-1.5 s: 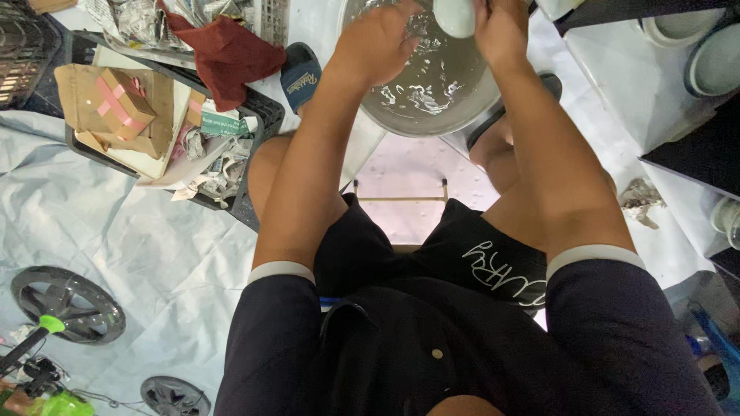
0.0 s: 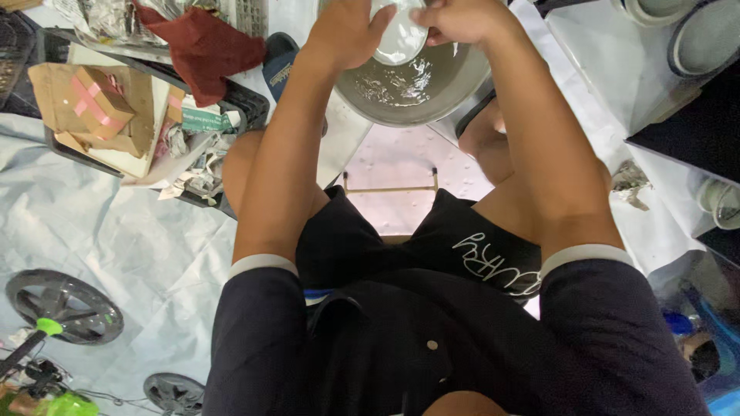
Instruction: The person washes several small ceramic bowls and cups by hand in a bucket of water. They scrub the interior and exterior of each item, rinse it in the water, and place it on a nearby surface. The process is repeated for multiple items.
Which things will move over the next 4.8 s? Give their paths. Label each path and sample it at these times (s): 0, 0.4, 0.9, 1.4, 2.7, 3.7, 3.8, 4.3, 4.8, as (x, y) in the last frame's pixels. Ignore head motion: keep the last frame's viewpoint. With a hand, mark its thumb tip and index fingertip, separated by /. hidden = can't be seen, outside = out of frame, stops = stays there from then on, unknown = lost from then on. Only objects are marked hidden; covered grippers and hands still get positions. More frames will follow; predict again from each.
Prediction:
small white ceramic bowl with blue rim: (399, 30) (416, 0) (416, 8) (414, 2) (417, 13) outside (422, 4) (405, 54) (388, 83)
left hand: (393, 12)/outside outside (413, 14)/outside (410, 8)/outside (410, 31)/outside (390, 44)/(383, 1) (390, 47)/outside (387, 47)/(382, 7) (376, 46)/(369, 11)
right hand: (417, 18)/(419, 17) (440, 2)/outside (429, 14)/(438, 1) (426, 9)/outside (425, 14)/outside outside (446, 8)/outside (422, 53)/(428, 34) (406, 72)/(402, 67)

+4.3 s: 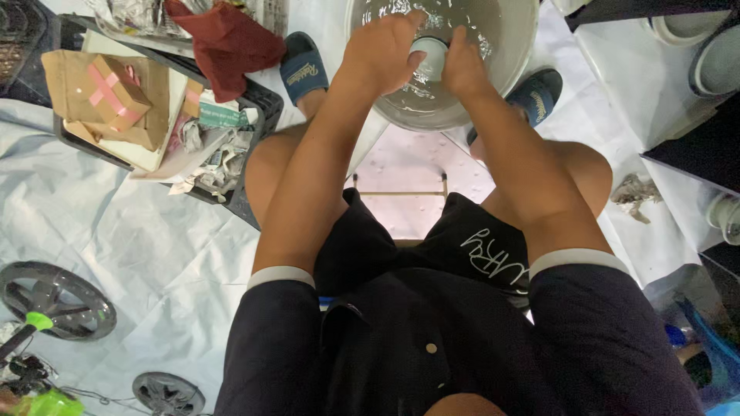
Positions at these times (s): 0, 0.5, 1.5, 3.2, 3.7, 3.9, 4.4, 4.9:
small white ceramic bowl with blue rim: (429, 57) (410, 85) (448, 43) hidden hidden hidden (445, 11) (594, 207)
left hand: (420, 56)/(418, 16) (408, 55)/(404, 19) (445, 32)/(433, 3) (417, 51)/(412, 27) (417, 53)/(408, 40) (419, 57)/(409, 38) (422, 55)/(421, 36) (427, 56)/(442, 36)
right hand: (447, 57)/(454, 38) (429, 75)/(425, 69) (480, 14)/(480, 21) unknown

